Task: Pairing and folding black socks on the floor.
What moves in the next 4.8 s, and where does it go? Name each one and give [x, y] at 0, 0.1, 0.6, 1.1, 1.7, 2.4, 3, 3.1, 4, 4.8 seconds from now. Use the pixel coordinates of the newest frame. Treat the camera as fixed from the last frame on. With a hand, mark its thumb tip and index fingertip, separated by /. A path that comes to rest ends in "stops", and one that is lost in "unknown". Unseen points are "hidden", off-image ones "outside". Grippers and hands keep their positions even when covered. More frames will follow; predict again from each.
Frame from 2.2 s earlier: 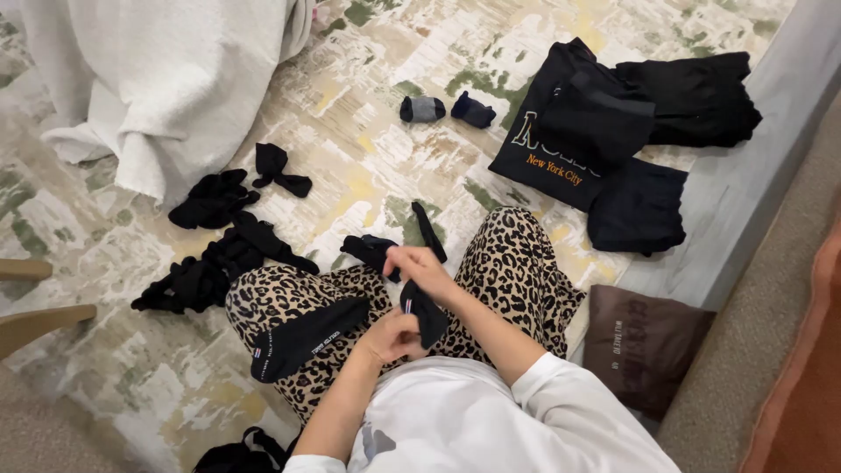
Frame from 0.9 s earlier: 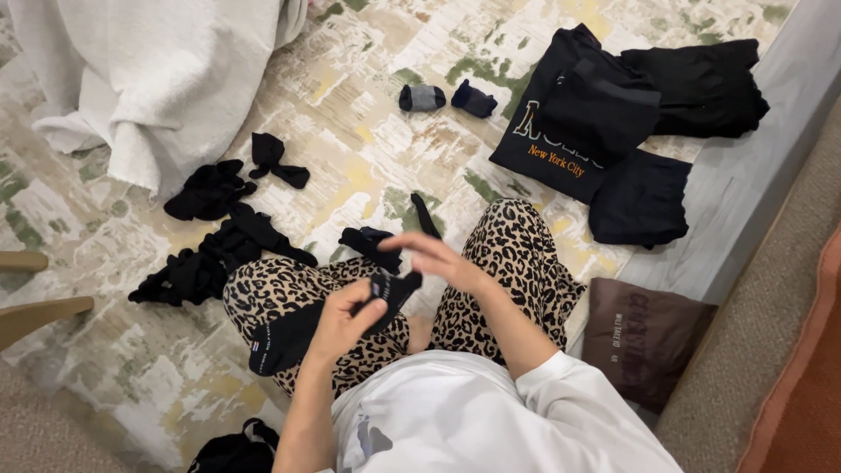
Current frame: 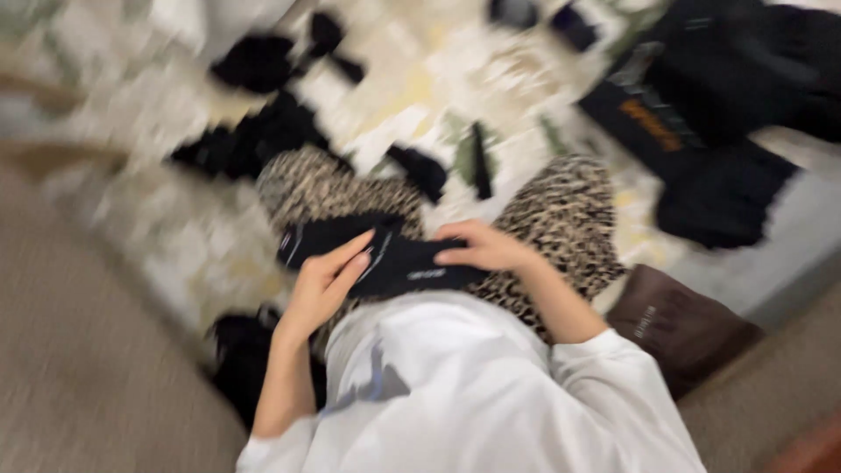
black ankle sock with white logo: [418, 267] [406, 279] [359, 259] [342, 224] [351, 234] [427, 216] [403, 253] [408, 285] [480, 158] [536, 63]
black ankle sock with white logo: [328, 236] [328, 236] [328, 236] [322, 214] [333, 227] [421, 216] [402, 251] [406, 283] [478, 156] [536, 63]
plain black sock: [415, 169] [415, 169] [415, 169] [415, 169] [415, 169] [415, 169] [415, 169] [415, 169] [415, 169] [338, 151]
thin black sock: [481, 160] [481, 160] [481, 160] [481, 160] [481, 160] [481, 160] [481, 160] [481, 160] [481, 160] [387, 116]
left hand: [364, 260]/[365, 236] [345, 276]/[344, 252] [298, 289]/[292, 255] [281, 226]/[275, 217] [308, 230]/[304, 220] [422, 230]/[419, 219] [377, 225]/[379, 219] [406, 235]/[409, 232] [428, 218]/[428, 205] [306, 128]/[334, 128]
right hand: [439, 260]/[435, 249] [441, 263]/[439, 260] [401, 236]/[399, 230] [381, 203]/[381, 195] [376, 216]/[384, 201] [411, 228]/[419, 195] [431, 234]/[427, 220] [426, 245]/[405, 248] [487, 166]/[496, 143] [386, 130]/[388, 101]

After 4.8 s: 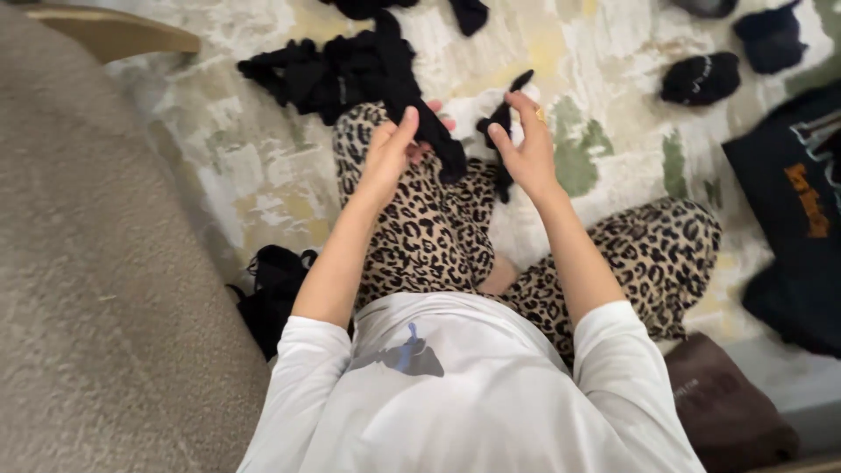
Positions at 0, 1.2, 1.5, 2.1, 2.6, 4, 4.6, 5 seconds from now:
plain black sock: [438, 142] [511, 223] [515, 234] [503, 228] [526, 217] [493, 207] [501, 200] [479, 238]
left hand: [413, 109]/[441, 114] [491, 230]/[493, 201] [496, 241]/[504, 221] [462, 200]/[472, 186] [474, 203]/[479, 201] [451, 181]/[437, 177] [442, 184]/[429, 167] [458, 229]/[468, 225]
right hand: [495, 126]/[510, 95] [506, 223]/[507, 222] [501, 232]/[507, 232] [546, 231]/[539, 223] [574, 210]/[597, 208] [547, 218]/[547, 216] [558, 209]/[568, 226] [543, 239]/[508, 226]

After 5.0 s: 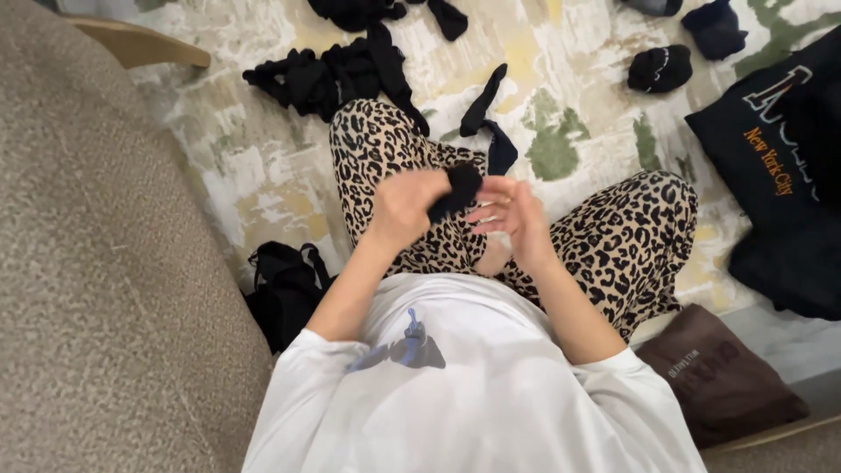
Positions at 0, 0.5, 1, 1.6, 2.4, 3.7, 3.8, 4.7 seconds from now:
plain black sock: [456, 189] [417, 210] [402, 186] [386, 172] stops
black sock with small grey mark: hidden hidden hidden hidden [458, 81] [495, 175] [492, 173] [532, 189]
left hand: [438, 190]/[445, 180] [394, 213]/[388, 204] [362, 216]/[361, 199] [357, 195]/[345, 197] [408, 87]/[420, 68] [486, 170]/[478, 161] [478, 157]/[481, 139] [485, 164]/[528, 179]
right hand: [516, 189]/[485, 185] [450, 197]/[444, 188] [440, 171]/[438, 163] [403, 95]/[397, 88] [493, 74]/[492, 55] [527, 180]/[520, 167] [529, 185]/[514, 168] [507, 163]/[507, 155]

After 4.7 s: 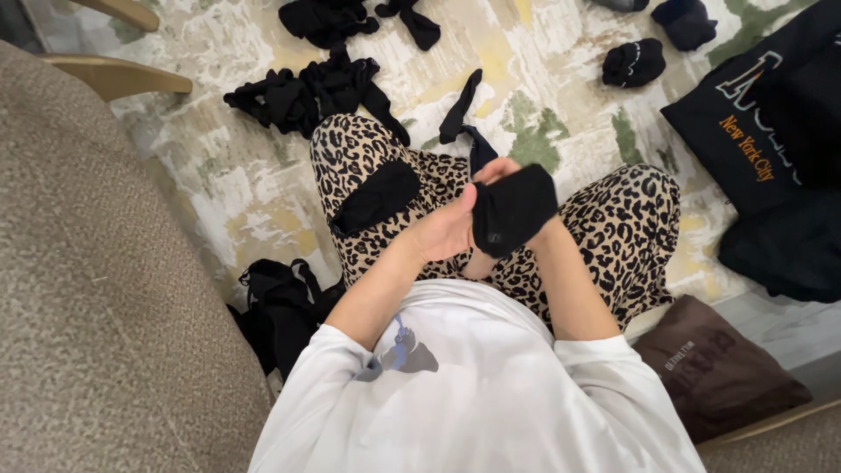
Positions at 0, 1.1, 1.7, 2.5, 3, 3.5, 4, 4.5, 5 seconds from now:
black sock with small grey mark: [514, 209] [494, 185] [512, 197] [486, 193] [481, 198] [480, 204] [485, 213] [508, 204] [511, 194]
left hand: [465, 187]/[510, 198] [471, 190]/[479, 169] [476, 183]/[474, 186] [458, 169]/[470, 163] [441, 167]/[455, 166] [432, 167]/[441, 176] [441, 180]/[455, 176] [457, 184]/[471, 184] [325, 120]/[327, 116]
right hand: [487, 185]/[487, 176] [561, 168]/[543, 159] [550, 177]/[552, 174] [549, 187]/[546, 171] [545, 200]/[550, 179] [551, 202]/[560, 182] [562, 191]/[575, 174] [566, 191]/[574, 176] [563, 177]/[574, 173]

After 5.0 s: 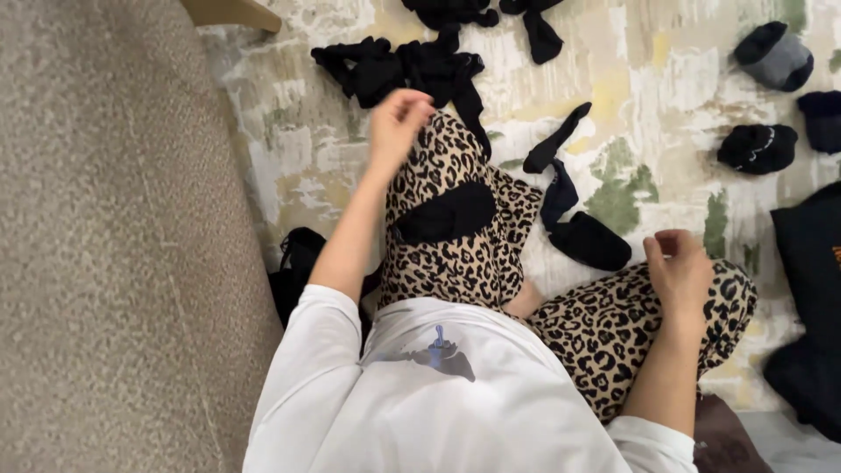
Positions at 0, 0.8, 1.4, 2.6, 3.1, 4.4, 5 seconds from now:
black sock with lettered cuff: [431, 72] [448, 54] [572, 139] [601, 233] [603, 284] [490, 285] [463, 272]
crumpled black sock: hidden hidden [597, 116] [600, 179] stops
left hand: [424, 104]/[427, 99] [460, 84]/[459, 72] [570, 130]/[575, 143] [541, 214]/[545, 200] [548, 260]/[608, 292] [469, 301]/[471, 288] [423, 275]/[425, 272]
right hand: [650, 239]/[662, 238] [633, 219]/[641, 219] [628, 149]/[640, 119] [687, 221]/[656, 222] [597, 213]/[555, 228] [543, 261]/[540, 258] [497, 276]/[494, 265]

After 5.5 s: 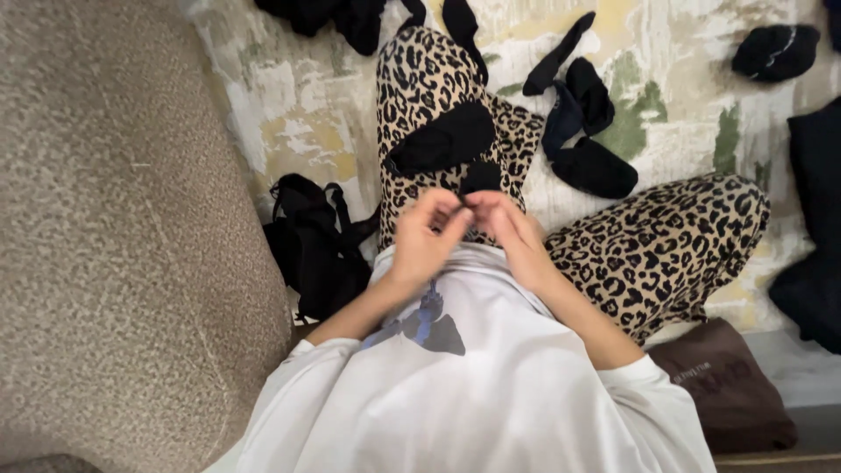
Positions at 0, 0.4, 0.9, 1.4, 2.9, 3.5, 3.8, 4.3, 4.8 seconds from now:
plain black sock: [440, 139] [440, 139] [440, 139] [440, 139] [608, 149] [572, 140] [521, 158] [454, 131] [438, 132]
black sock with lettered cuff: [478, 184] [463, 188] [455, 196] [459, 206] hidden hidden hidden hidden hidden
left hand: [464, 210]/[454, 203] [419, 206]/[415, 200] [408, 209]/[406, 211] [492, 245]/[491, 233] [571, 278]/[547, 270] [518, 125]/[522, 95] [501, 128]/[496, 120] [406, 88]/[400, 87] [444, 147]/[416, 120]
right hand: [495, 216]/[471, 203] [456, 250]/[459, 198] [437, 271]/[443, 231] [502, 225]/[471, 219] [639, 128]/[573, 102] [507, 158]/[526, 125] [495, 177]/[483, 149] [490, 189]/[479, 169] [452, 184]/[454, 167]

